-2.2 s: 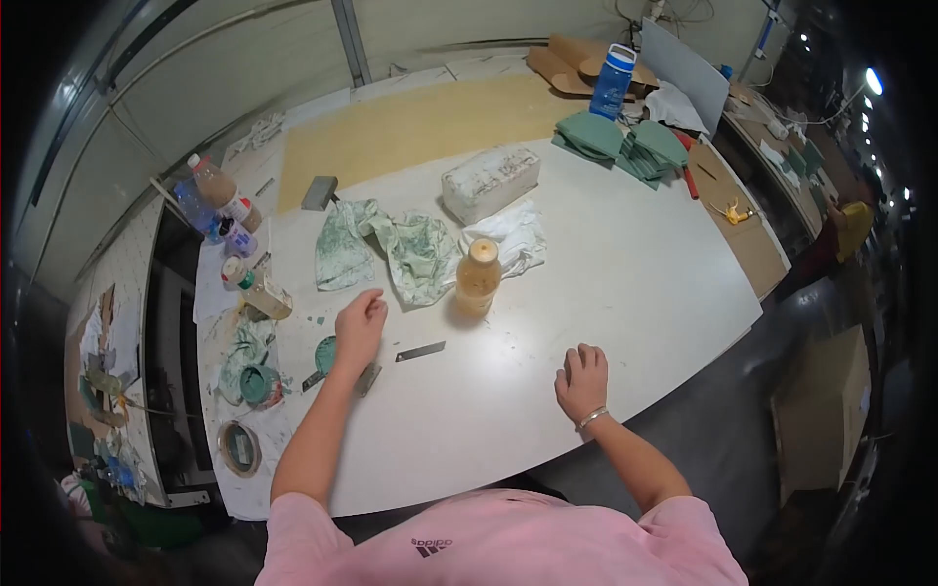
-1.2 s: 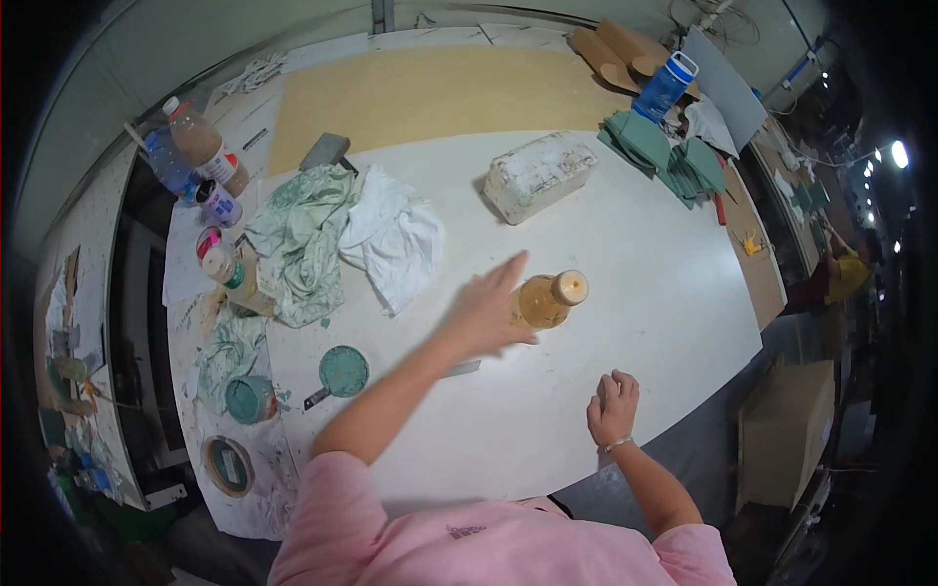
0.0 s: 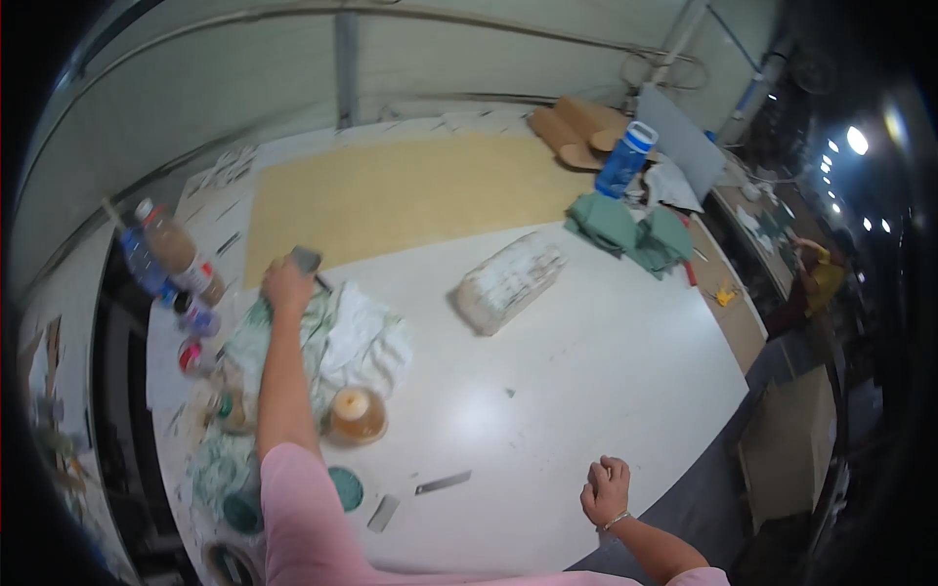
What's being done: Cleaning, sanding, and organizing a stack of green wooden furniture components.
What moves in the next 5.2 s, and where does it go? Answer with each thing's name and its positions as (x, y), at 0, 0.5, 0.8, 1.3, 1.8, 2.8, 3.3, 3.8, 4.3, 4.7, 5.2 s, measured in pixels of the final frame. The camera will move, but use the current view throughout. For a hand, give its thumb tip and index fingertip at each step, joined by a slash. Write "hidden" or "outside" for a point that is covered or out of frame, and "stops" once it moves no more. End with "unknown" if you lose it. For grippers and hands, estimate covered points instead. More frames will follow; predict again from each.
large gray sanding block: (302, 264) (289, 194) (290, 181) (465, 583) outside outside outside outside outside outside hidden
left hand: (310, 273)/(291, 261) (291, 199)/(276, 186) (244, 210)/(282, 173) outside/(444, 568) outside unknown
right hand: (591, 487)/(596, 465) (582, 486)/(589, 468) (578, 484)/(585, 468) (583, 449)/(590, 437) (527, 473)/(527, 459) outside unknown

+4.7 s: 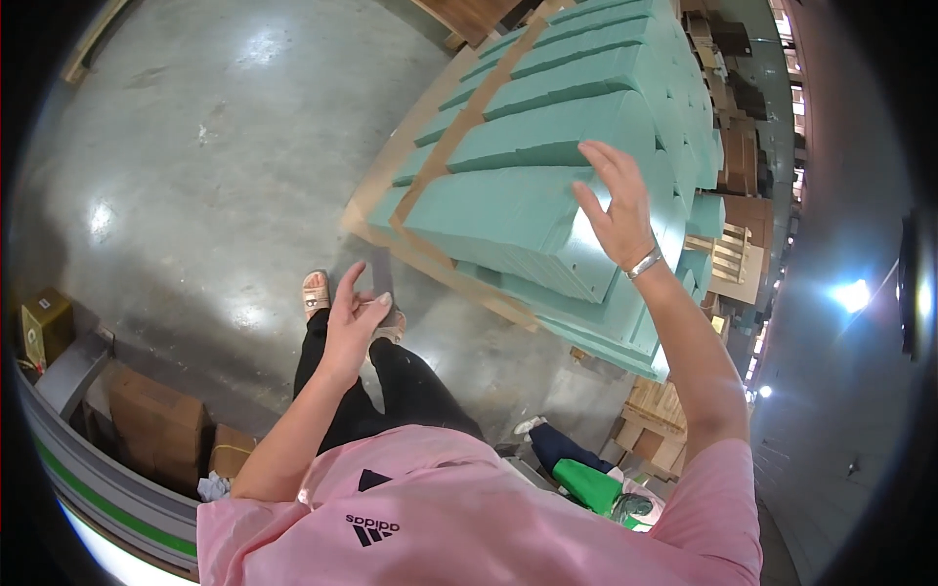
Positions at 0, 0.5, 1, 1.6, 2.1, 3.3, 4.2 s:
large gray sanding block: (381, 287) (507, 247) (450, 239) (433, 228) (403, 236) (611, 348) (563, 240)
left hand: (382, 299)/(371, 270) (495, 290)/(500, 240) (461, 273)/(443, 229) (441, 242)/(417, 218) (405, 242)/(393, 223) (592, 386)/(610, 345) (575, 256)/(570, 226)
right hand: (578, 187)/(583, 154) (573, 190)/(572, 174) (575, 183)/(573, 172) (585, 184)/(580, 169) (580, 184)/(578, 169) (559, 173)/(563, 167) (578, 214)/(579, 198)

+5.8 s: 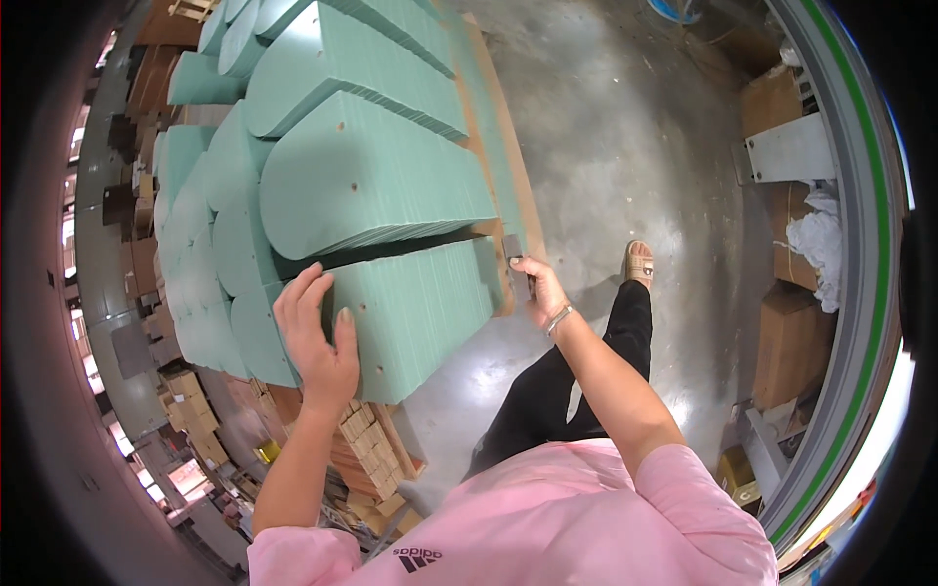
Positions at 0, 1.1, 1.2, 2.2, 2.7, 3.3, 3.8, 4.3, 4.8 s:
large gray sanding block: (514, 264) (500, 262) (504, 261) (540, 276) (403, 291) (468, 270) (471, 265) (492, 251) (506, 256)
stack of green arched wooden panels: (399, 315) (385, 347) (387, 346) (394, 344) (391, 329) stops
left hand: (343, 313)/(331, 279) (492, 332)/(479, 316) (495, 329)/(482, 312) (390, 406)/(386, 397) (382, 358)/(346, 299) (381, 359)/(343, 303) (378, 358)/(338, 304) (371, 361)/(326, 304) (369, 362)/(325, 306)
right hand: (513, 260)/(507, 257) (520, 273)/(488, 240) (521, 272)/(491, 238) (538, 306)/(530, 248) (417, 329)/(406, 239) (459, 300)/(463, 250) (462, 290)/(469, 247) (486, 265)/(493, 239) (506, 252)/(503, 240)

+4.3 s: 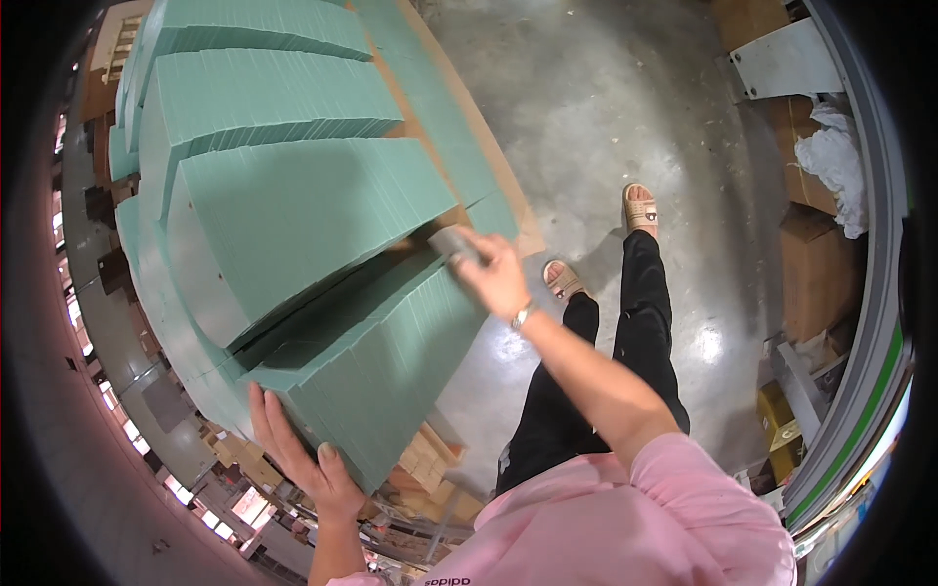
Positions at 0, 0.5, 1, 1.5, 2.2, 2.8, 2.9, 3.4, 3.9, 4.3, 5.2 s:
large gray sanding block: (457, 251) (481, 245) (455, 256) (265, 449) (594, 454) (746, 443) (820, 407) hidden hidden hidden hidden
left hand: (321, 446)/(265, 390) (319, 448)/(264, 393) (327, 442)/(269, 389) (360, 412)/(301, 373) (366, 328)/(355, 318) (506, 457)/(499, 435) (562, 456)/(568, 433) (759, 289)/(748, 248) (828, 242)/(820, 208) (822, 231)/(800, 213) (820, 71)/(806, 57)
right hand: (454, 269)/(456, 235) (478, 242)/(474, 226) (445, 265)/(441, 238) (307, 459)/(260, 376) (614, 421)/(605, 357) (722, 434)/(761, 357) (781, 403)/(834, 323) unknown

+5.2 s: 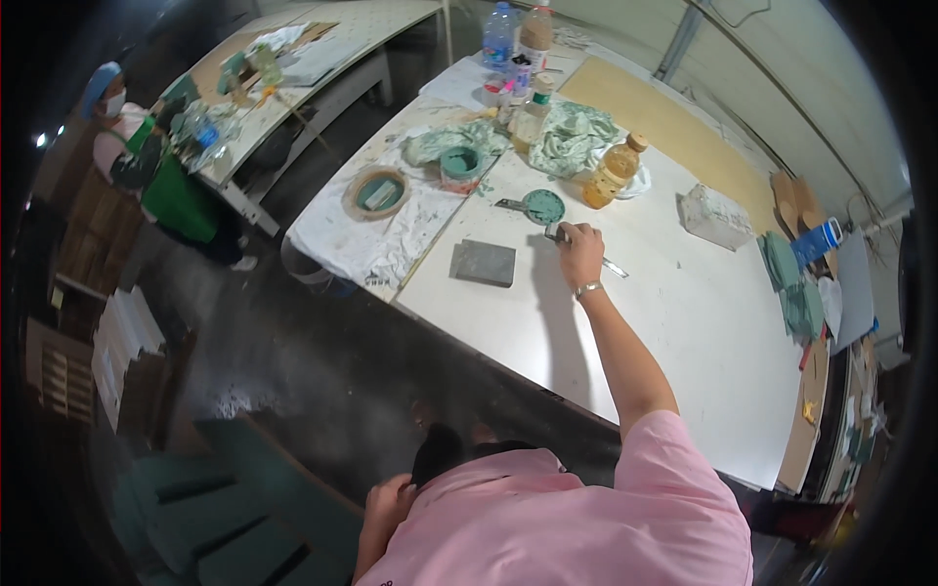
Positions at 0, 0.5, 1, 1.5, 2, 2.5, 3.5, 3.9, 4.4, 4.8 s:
small green-stained sanding sponge: (557, 231) (582, 315) (568, 258) (555, 233) (545, 223) (544, 224) (542, 226) (535, 206) (492, 159) (472, 158)
putty-coated metal blade: (509, 204) (509, 204) (509, 204) (513, 203) (452, 159) (453, 158) (455, 157) (457, 153) (432, 171) (439, 169)
left hand: (413, 486)/(409, 476) (432, 309)/(435, 304) (454, 189)/(455, 185) (494, 215)/(491, 214) (436, 164)/(431, 162) (437, 159)/(434, 158) (444, 163)/(437, 162) (436, 157)/(429, 158) (415, 188)/(416, 188) (428, 187)/(428, 189)
right hand: (563, 245)/(561, 230) (583, 319)/(581, 310) (567, 278)/(558, 272) (554, 254)/(543, 251) (548, 245)/(535, 243) unknown

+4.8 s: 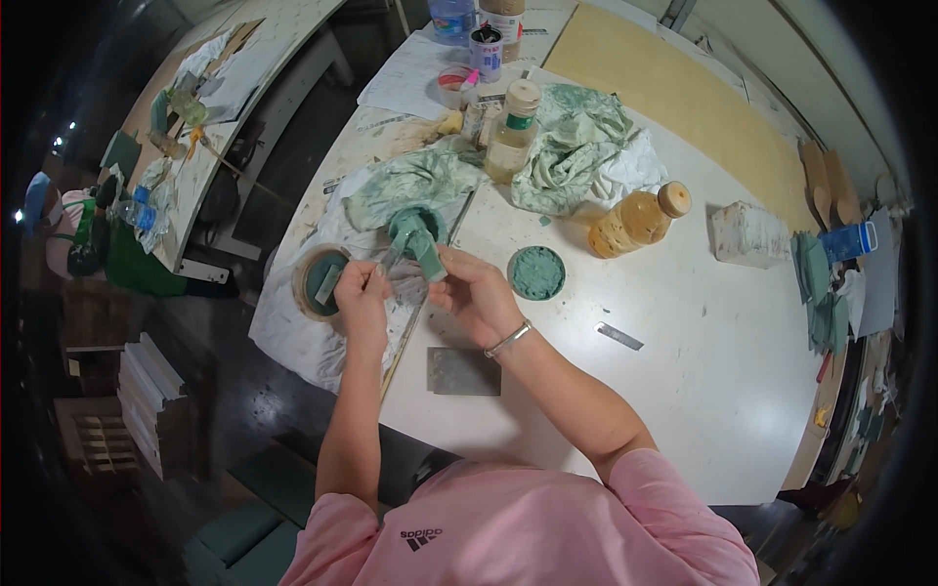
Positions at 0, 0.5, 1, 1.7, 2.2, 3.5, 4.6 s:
green-stained rag: (573, 148) (573, 148) (573, 148) (573, 148) (573, 148) (581, 120) outside
small green-stained sanding sponge: (428, 258) (437, 253) (439, 255) (442, 260) (446, 280) (629, 377) (682, 386)
putty-coated metal blade: (393, 255) (414, 269) (416, 268) (414, 264) (399, 243) hidden hidden
left hand: (386, 270)/(387, 272) (399, 280)/(398, 286) (400, 278)/(400, 284) (402, 281)/(402, 286) (388, 254)/(388, 261) (552, 171)/(552, 147) outside
right hand: (449, 257)/(432, 250) (455, 255)/(440, 249) (461, 257)/(445, 250) (465, 261)/(448, 252) (470, 282)/(446, 270) (647, 387)/(625, 363) (686, 402)/(669, 381)

